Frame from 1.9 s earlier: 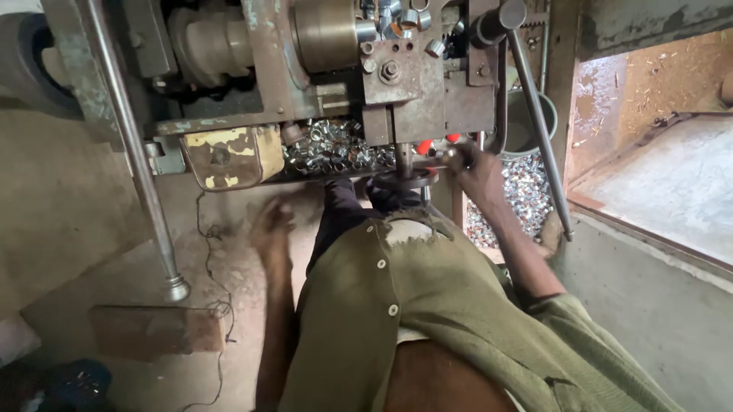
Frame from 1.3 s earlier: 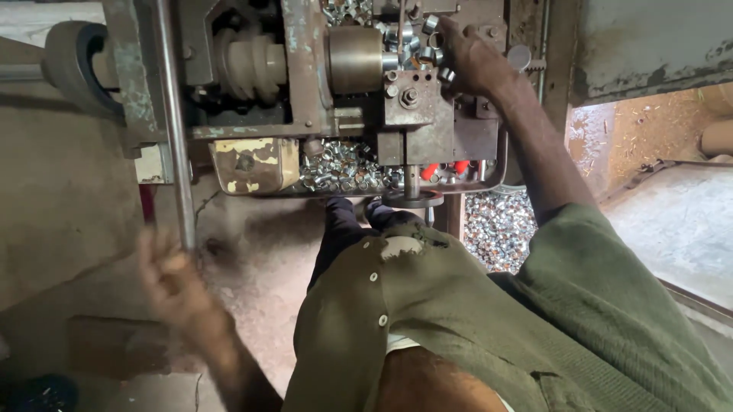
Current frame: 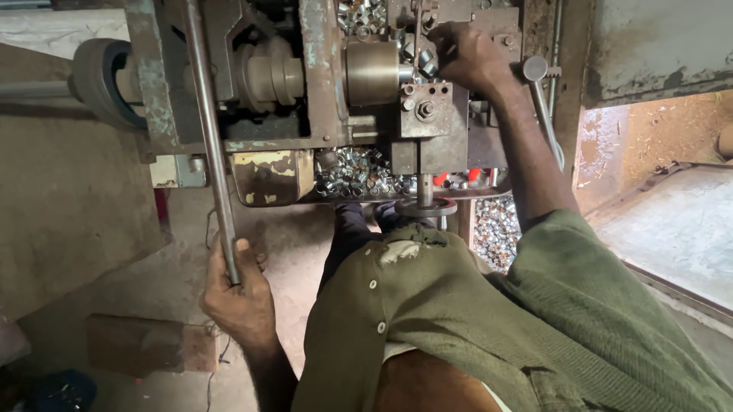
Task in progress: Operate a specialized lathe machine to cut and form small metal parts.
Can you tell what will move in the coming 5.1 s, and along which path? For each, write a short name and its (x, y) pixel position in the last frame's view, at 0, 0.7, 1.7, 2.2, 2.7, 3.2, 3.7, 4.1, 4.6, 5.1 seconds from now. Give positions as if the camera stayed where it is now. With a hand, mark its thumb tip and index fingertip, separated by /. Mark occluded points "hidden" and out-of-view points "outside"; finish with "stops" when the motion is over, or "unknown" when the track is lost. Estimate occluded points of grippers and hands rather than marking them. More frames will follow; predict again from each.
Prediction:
long steel lever: (208, 120) (208, 122) (217, 124) (223, 123) (218, 125) (215, 135) (204, 147) (203, 141) (199, 139) (216, 136)
left hand: (245, 238)/(228, 228) (247, 237)/(229, 228) (249, 244)/(234, 233) (271, 250)/(254, 225) (261, 249)/(250, 233) (250, 241)/(237, 230) (261, 248)/(244, 234) (249, 253)/(243, 225) (254, 257)/(235, 219) (268, 262)/(248, 224)
right hand: (449, 63)/(432, 37) (426, 62)/(417, 52) (472, 47)/(472, 36) (500, 65)/(497, 47) (476, 91)/(489, 76) (390, 197)/(380, 184) (356, 122)/(356, 116) (360, 115)/(360, 104) (365, 169)/(374, 145) (424, 255)/(427, 250)

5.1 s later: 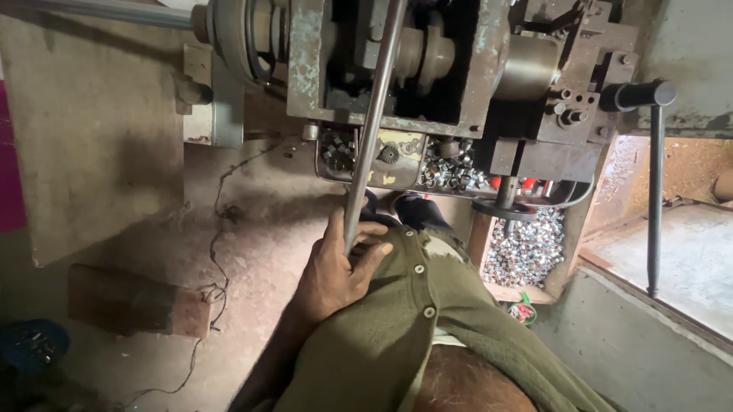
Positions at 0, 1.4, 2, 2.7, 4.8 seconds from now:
long steel lever: (376, 105) (364, 125) (361, 111) (363, 106) hidden
lathe handwheel: (504, 211) hidden hidden hidden (494, 230)
cross slide with tool post: (572, 117) (572, 117) (572, 117) (572, 117) (539, 150)
left hand: (388, 246)/(364, 203) (376, 197)/(351, 179) (370, 182)/(348, 163) (325, 191)/(327, 188) unknown
right hand: (463, 256)/(463, 251) (472, 208)/(464, 194) (483, 224)/(472, 208) (447, 211)/(441, 197) (485, 249)/(478, 248)

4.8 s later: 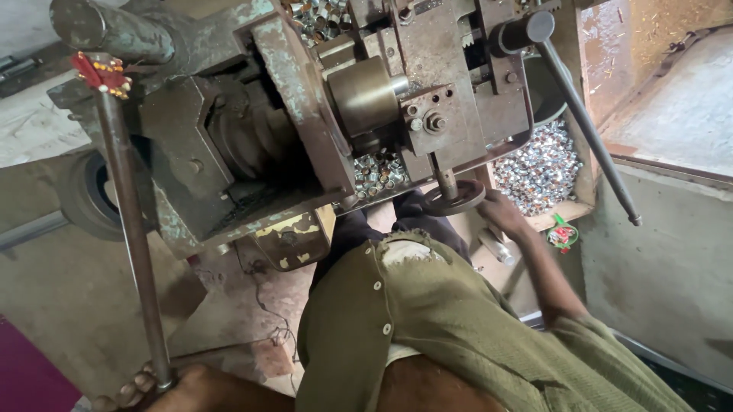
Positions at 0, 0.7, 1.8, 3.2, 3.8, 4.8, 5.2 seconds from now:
right hand: (466, 207)/(463, 206) (467, 226)/(464, 229) (488, 199)/(465, 205) (511, 181)/(489, 211) (473, 206)/(467, 204) (428, 222)/(422, 211) (452, 210)/(452, 195)

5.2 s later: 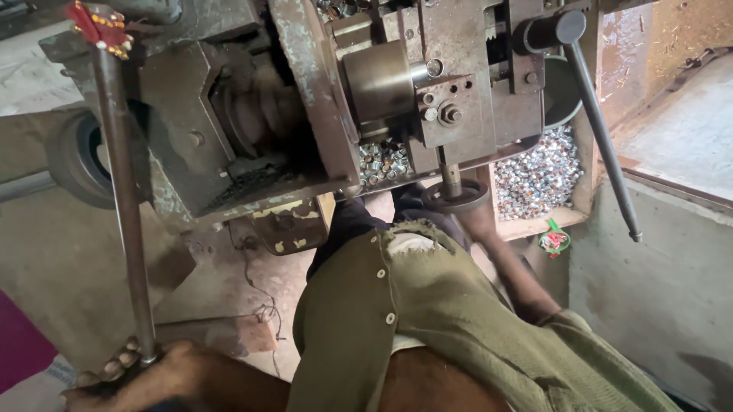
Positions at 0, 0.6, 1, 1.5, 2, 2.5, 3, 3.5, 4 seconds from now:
left hand: (66, 396)/(94, 377) (64, 404)/(96, 375) (67, 403)/(95, 373) (70, 402)/(101, 370) (135, 354)/(84, 396) (65, 402)/(99, 372) stops
right hand: (447, 204)/(448, 189) (502, 189)/(475, 207) (504, 183)/(481, 209) (457, 201)/(455, 198) (446, 197)/(445, 191) (463, 199)/(458, 186) (499, 183)/(468, 184) (494, 187)/(473, 212) (470, 213)/(462, 210)

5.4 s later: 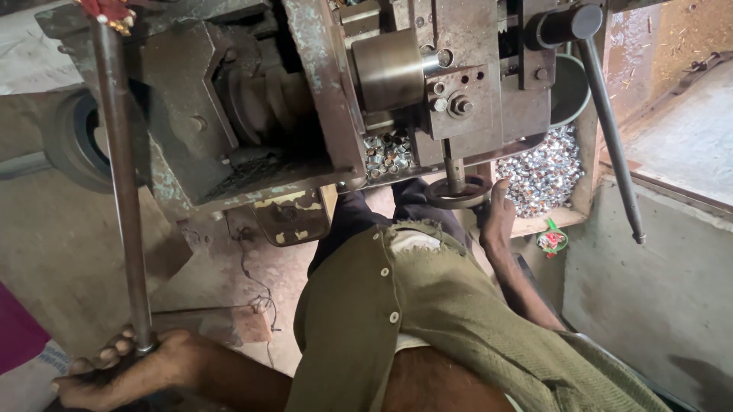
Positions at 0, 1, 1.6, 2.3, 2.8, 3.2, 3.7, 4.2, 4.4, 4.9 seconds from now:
left hand: (58, 387)/(94, 361) (82, 399)/(92, 358) (71, 392)/(90, 361) (64, 388)/(88, 361) (74, 398)/(94, 360) (71, 395)/(95, 355) (111, 353)/(67, 377) (60, 390)/(92, 364) stops
right hand: (507, 180)/(471, 185) (453, 214)/(442, 218) (459, 211)/(454, 198) (507, 181)/(474, 181) (495, 186)/(473, 209) (481, 199)/(471, 201) (443, 195)/(442, 192) (433, 210)/(433, 201) (479, 191)/(461, 189) (504, 181)/(474, 183)

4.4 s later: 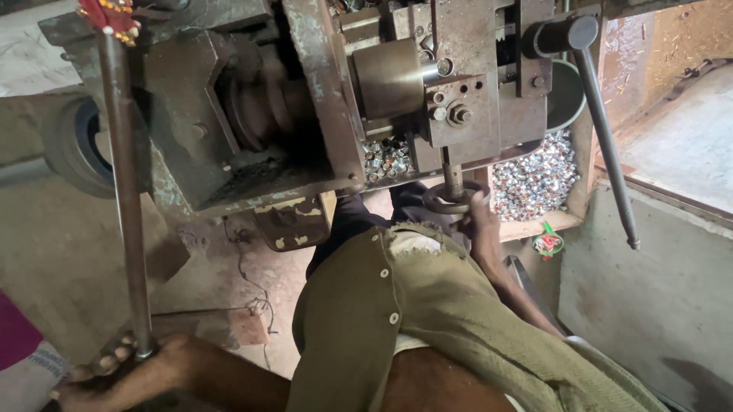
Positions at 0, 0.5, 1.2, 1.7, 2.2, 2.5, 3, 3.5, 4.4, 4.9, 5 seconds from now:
left hand: (62, 396)/(92, 367) (60, 393)/(92, 367) (62, 392)/(89, 360) (57, 388)/(98, 363) (59, 392)/(94, 366) (60, 391)/(102, 364) (62, 395)/(99, 364) (66, 391)/(85, 360) (86, 389)/(97, 365) (55, 395)/(88, 369) (56, 395)/(89, 371)
right hand: (477, 195)/(460, 192) (502, 185)/(472, 187) (471, 209)/(461, 210) (442, 206)/(437, 197) (443, 214)/(440, 209) (503, 187)/(471, 191) (462, 195)/(453, 197) (449, 217)/(444, 213) (437, 211)/(432, 198) (442, 206)/(441, 196) (438, 218)/(435, 210)

